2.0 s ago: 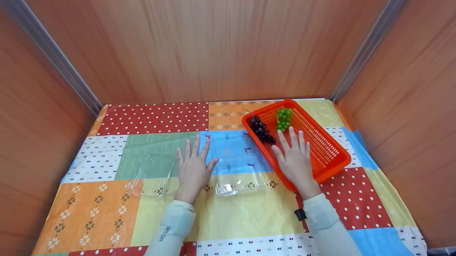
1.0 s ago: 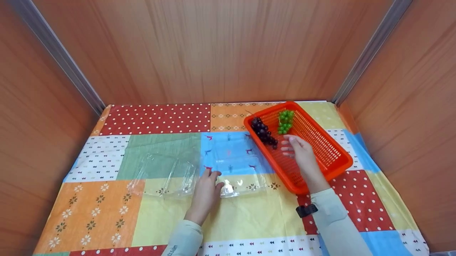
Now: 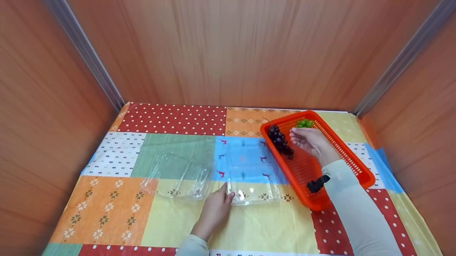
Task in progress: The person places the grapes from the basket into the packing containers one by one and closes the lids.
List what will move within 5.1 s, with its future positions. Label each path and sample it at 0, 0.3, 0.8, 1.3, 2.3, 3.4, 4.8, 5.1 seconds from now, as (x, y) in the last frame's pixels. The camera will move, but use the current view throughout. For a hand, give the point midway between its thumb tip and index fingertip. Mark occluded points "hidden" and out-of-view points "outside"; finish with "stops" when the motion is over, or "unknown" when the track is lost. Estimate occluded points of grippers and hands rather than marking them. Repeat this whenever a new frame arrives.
green grape bunch: (304, 124) (304, 124) (304, 124) (304, 124) (298, 130) (293, 135) (270, 177) (263, 183)
left hand: (227, 188) (226, 188) (227, 189) (229, 195) (230, 198) stops
right hand: (289, 129) (306, 118) (310, 121) (309, 116) (302, 121) (302, 123) (275, 166) (266, 173)

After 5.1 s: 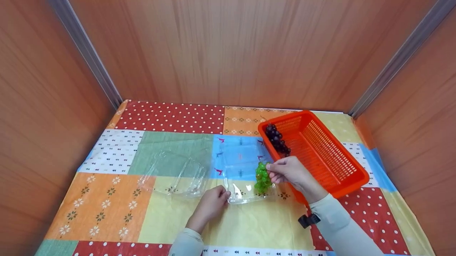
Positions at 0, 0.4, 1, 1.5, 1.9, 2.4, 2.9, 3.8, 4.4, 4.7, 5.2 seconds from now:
green grape bunch: (262, 178) (252, 178) (240, 177) (238, 177) (243, 176) stops
clear plastic clamshell container: (249, 180) (249, 181) (248, 181) (248, 181) (247, 181) (246, 182) (242, 181) (238, 183) stops
left hand: (225, 196) (226, 196) (225, 196) (225, 196) (222, 196) (220, 177) (214, 171) (210, 170) stops
right hand: (263, 170) (252, 174) (241, 187) (240, 193) (249, 181) (262, 169) (263, 170) (256, 170) (256, 169) (254, 169) (261, 162)

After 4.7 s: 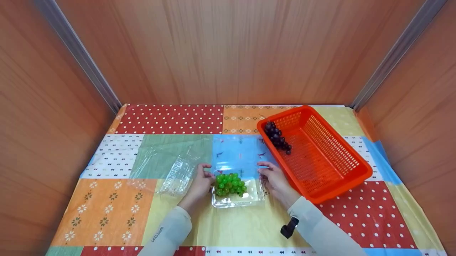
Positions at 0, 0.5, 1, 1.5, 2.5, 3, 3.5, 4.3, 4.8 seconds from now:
left hand: (209, 172) (208, 170) (207, 163) (209, 169) (212, 176) (212, 176) (210, 182) (168, 193) (179, 195)
right hand: (255, 167) (261, 161) (259, 160) (260, 166) (258, 176) (258, 176) (260, 176) (276, 155) (292, 136)

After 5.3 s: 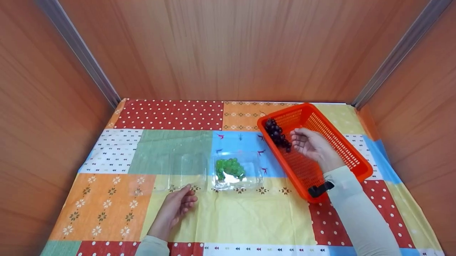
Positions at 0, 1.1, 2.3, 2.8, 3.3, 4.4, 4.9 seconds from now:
clear plastic clamshell container: (175, 171) (176, 164) stops
left hand: (189, 190) (183, 186) (179, 188) stops

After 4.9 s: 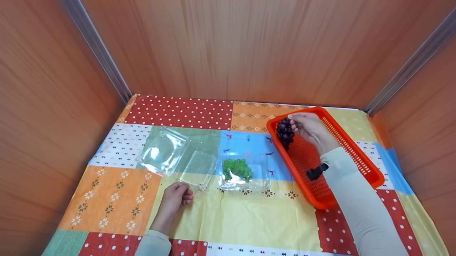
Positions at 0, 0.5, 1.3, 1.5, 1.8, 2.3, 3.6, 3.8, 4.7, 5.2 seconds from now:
dark purple grape bunch: (285, 132) (273, 125) (228, 128) (217, 129) (204, 134) (195, 153) (191, 171) (189, 176) (190, 175) (190, 170)
left hand: (185, 187) (186, 187) (184, 188) (184, 187) (186, 188) (186, 188) (185, 189) (185, 189) (183, 189) (166, 180)
right hand: (285, 116) (274, 107) (227, 109) (214, 110) (201, 120) (190, 145) (182, 175) (184, 174) (191, 168) (199, 153)

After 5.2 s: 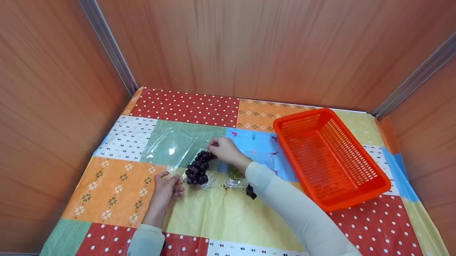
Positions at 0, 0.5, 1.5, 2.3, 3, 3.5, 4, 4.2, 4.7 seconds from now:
clear plastic clamshell container: (185, 156) (186, 155) (193, 156) (194, 159) stops
left hand: (171, 175) (168, 172) (162, 163) (165, 166) (177, 173) (177, 172) (174, 171) stops
right hand: (204, 149) (206, 147) (207, 130) (212, 138) (212, 148) (212, 150) stops

